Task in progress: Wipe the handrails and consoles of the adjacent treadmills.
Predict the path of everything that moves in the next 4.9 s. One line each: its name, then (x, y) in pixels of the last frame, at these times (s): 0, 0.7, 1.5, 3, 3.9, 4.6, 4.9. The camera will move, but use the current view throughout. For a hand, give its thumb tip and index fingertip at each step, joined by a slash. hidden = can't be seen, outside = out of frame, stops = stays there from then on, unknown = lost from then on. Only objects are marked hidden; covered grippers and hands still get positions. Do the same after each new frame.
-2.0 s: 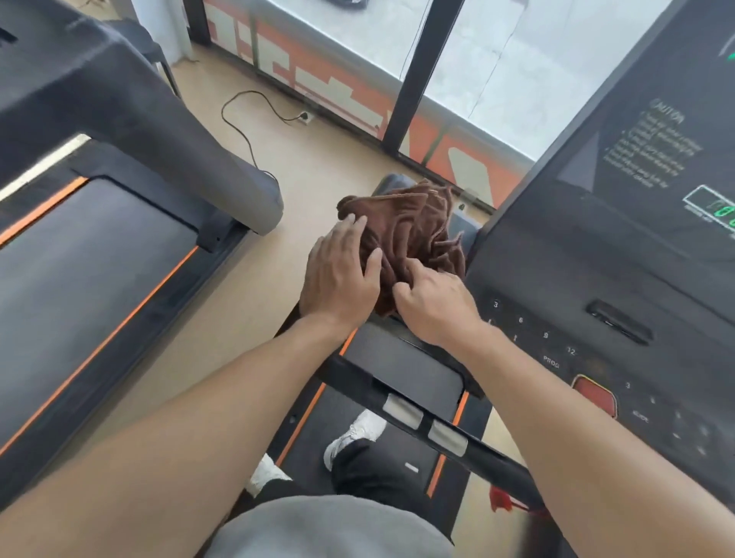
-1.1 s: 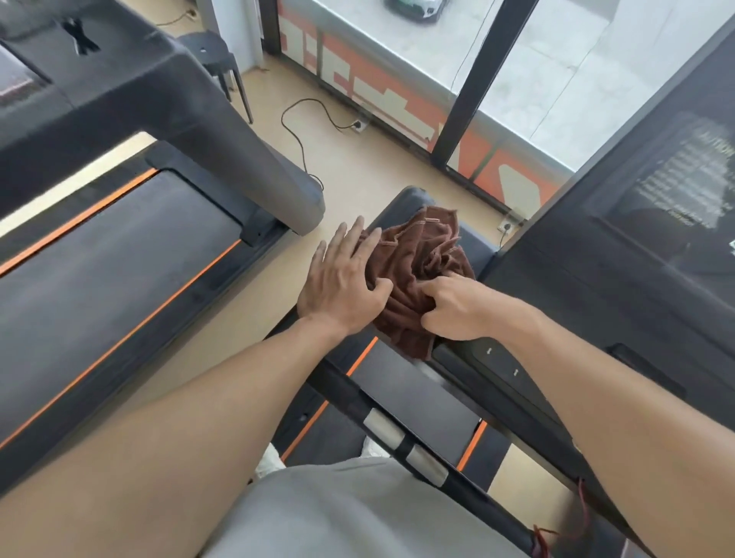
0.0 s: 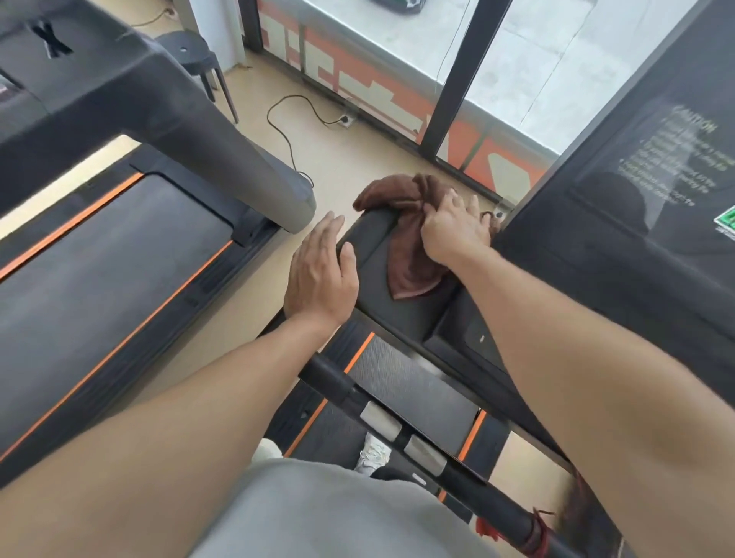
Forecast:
brown cleaning cloth: (413, 224) (410, 217) (410, 300) (413, 221) (395, 252) (412, 236) (422, 232)
left hand: (345, 243)/(339, 216) (352, 240)/(344, 216) (354, 244)/(349, 220) (350, 246)/(350, 232) (354, 233)/(345, 213) (375, 257)/(365, 232) (368, 251)/(349, 217)
right hand: (432, 204)/(450, 194) (395, 213)/(432, 191) (414, 330)/(426, 280) (432, 214)/(455, 180) (373, 332)/(383, 270) (423, 242)/(404, 214) (410, 214)/(425, 189)

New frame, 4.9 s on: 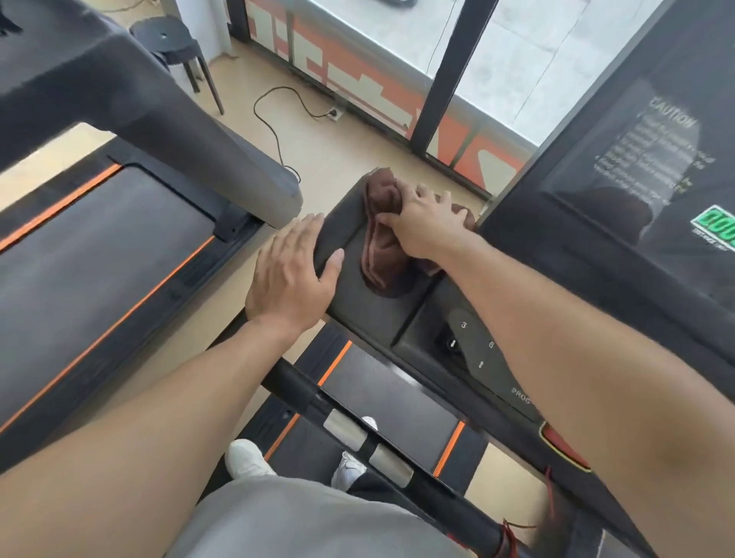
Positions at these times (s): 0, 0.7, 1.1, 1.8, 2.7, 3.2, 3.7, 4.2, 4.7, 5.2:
brown cleaning cloth: (396, 230) (333, 338) (284, 466) (289, 479) (295, 421) (384, 475) (292, 414) (305, 423) (383, 477) (411, 477)
left hand: (335, 250)/(316, 214) (254, 276)/(267, 271) (267, 412)/(309, 409) (237, 475)/(230, 484) (286, 479)/(261, 456) (312, 450)/(342, 434) (234, 450)/(265, 460) (256, 473)/(280, 485) (358, 504)/(376, 493) (378, 509)/(415, 506)
right hand: (382, 212)/(400, 185) (344, 334)/(302, 289) (261, 443)/(270, 373) (310, 438)/(319, 412) (233, 384)/(275, 363) (364, 472)/(380, 458) (277, 358)/(290, 356) (285, 436)/(296, 413) (380, 497)/(382, 483) (441, 517)/(440, 469)

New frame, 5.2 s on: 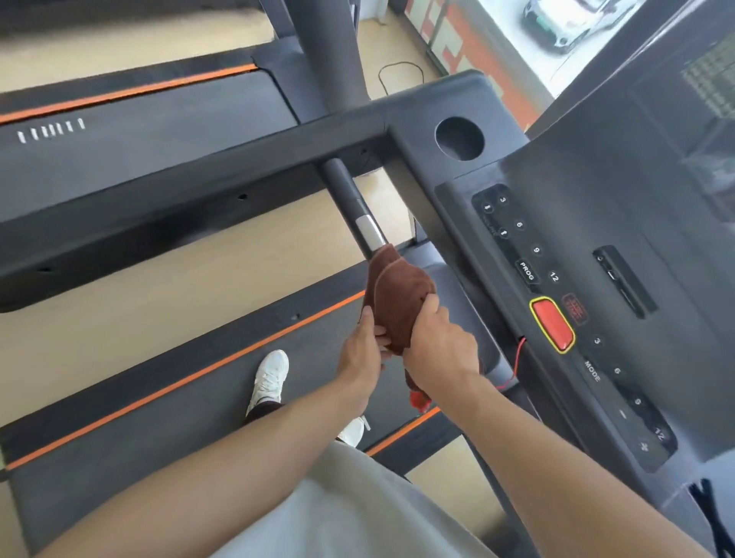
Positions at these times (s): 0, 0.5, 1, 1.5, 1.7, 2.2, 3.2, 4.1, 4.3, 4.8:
brown cleaning cloth: (402, 305) (342, 217) (370, 250) (370, 261) (334, 192) (384, 285) (434, 325) (461, 485) (476, 451) (464, 455)
left hand: (367, 309)/(395, 330) (285, 231)/(305, 250) (332, 188)/(338, 197) (327, 218)/(328, 201) (286, 197)/(289, 191) (360, 199)/(361, 185) (417, 270)/(428, 266) (472, 364)/(480, 365) (468, 363)/(473, 364) (469, 366)/(454, 367)
right hand: (412, 346)/(428, 309) (337, 164)/(338, 167) (354, 263)/(362, 254) (367, 260)/(384, 253) (312, 174)/(347, 177) (368, 301)/(394, 269) (458, 346)/(495, 324) (442, 424)/(476, 398) (435, 420)/(455, 400) (446, 434)/(459, 417)

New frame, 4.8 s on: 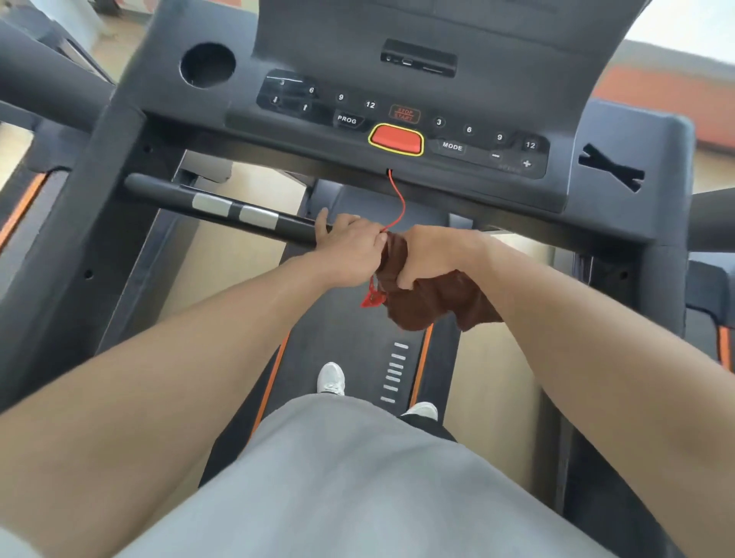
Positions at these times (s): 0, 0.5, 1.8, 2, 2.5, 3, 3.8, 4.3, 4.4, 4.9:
brown cleaning cloth: (427, 290) (467, 283) (468, 276) (469, 265) (438, 277) (476, 279) (558, 305) (580, 320) (569, 342) outside
left hand: (374, 228)/(373, 241) (372, 232)/(379, 224) (360, 232)/(377, 207) (359, 234)/(377, 214) (360, 234)/(379, 228) (365, 237)/(381, 223) (546, 275)/(469, 280) (550, 338)/(557, 328) (541, 355)/(568, 351) outside
right hand: (403, 288)/(404, 270) (381, 273)/(398, 246) (380, 273)/(388, 246) (377, 256)/(383, 237) (441, 293)/(442, 284) (379, 282)/(395, 248) (549, 356)/(585, 319) (604, 424)/(645, 394) (616, 413)/(666, 380) outside

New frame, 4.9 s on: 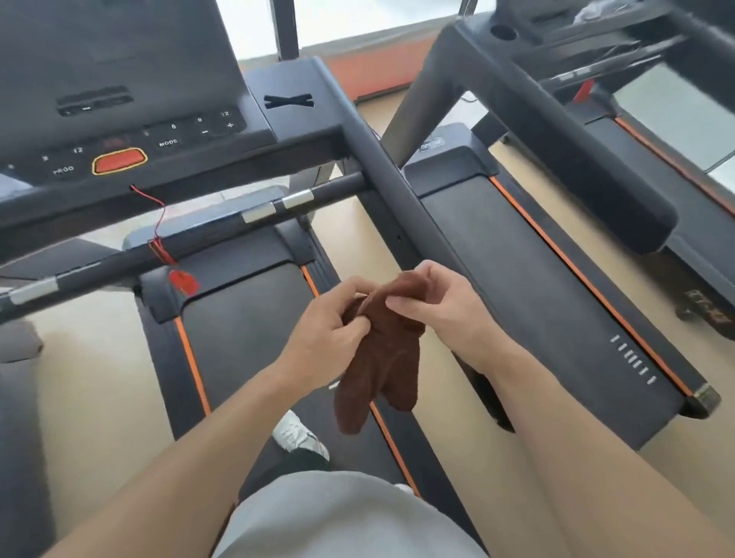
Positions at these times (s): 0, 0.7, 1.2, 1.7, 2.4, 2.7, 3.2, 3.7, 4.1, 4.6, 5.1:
brown cleaning cloth: (382, 351) (466, 398) (454, 371) (437, 374) (430, 359) (436, 369) (438, 364) (451, 369) (447, 394) (551, 390) (483, 356)
left hand: (360, 323)/(393, 297) (448, 355)/(456, 347) (443, 316)/(454, 316) (427, 332)/(445, 330) (405, 362)/(407, 350) (414, 363)/(411, 353) (388, 350)/(394, 336) (407, 388)/(410, 389) (374, 371)/(386, 370) (447, 343)/(463, 333) (457, 329)/(438, 318)
right hand: (390, 299)/(399, 294) (467, 365)/(472, 350) (457, 355)/(452, 348) (436, 334)/(438, 301) (428, 315)/(435, 326) (439, 317)/(437, 321) (469, 300)/(471, 315) (461, 307)/(467, 317) (493, 348)/(499, 360) (613, 289)/(613, 296) (487, 337)/(501, 298)

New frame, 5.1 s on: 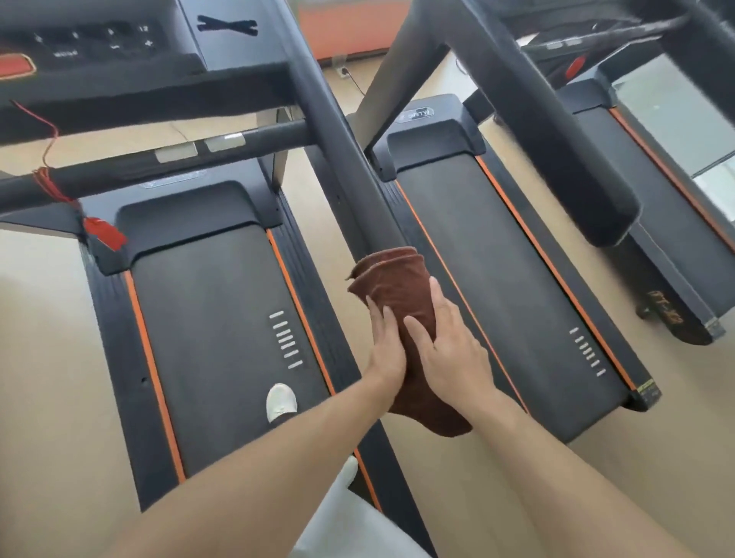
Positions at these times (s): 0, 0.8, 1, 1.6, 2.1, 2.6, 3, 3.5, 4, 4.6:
brown cleaning cloth: (408, 334) (346, 183) (340, 167) (379, 251) (426, 347) (405, 301) (355, 196) (330, 146) (378, 257) (425, 359)
left hand: (385, 303)/(371, 291) (315, 167)/(334, 176) (315, 162)/(322, 163) (353, 238)/(347, 231) (410, 348)/(386, 331) (388, 267)/(359, 249) (329, 154)/(314, 161) (303, 118)/(315, 142) (361, 254)/(367, 253) (409, 366)/(396, 353)
right hand: (411, 314)/(434, 274) (320, 152)/(318, 107) (313, 145)/(294, 109) (361, 236)/(342, 203) (443, 337)/(444, 302) (409, 266)/(410, 237) (351, 143)/(355, 123) (302, 105)/(282, 98) (357, 236)/(340, 204) (442, 356)/(442, 319)

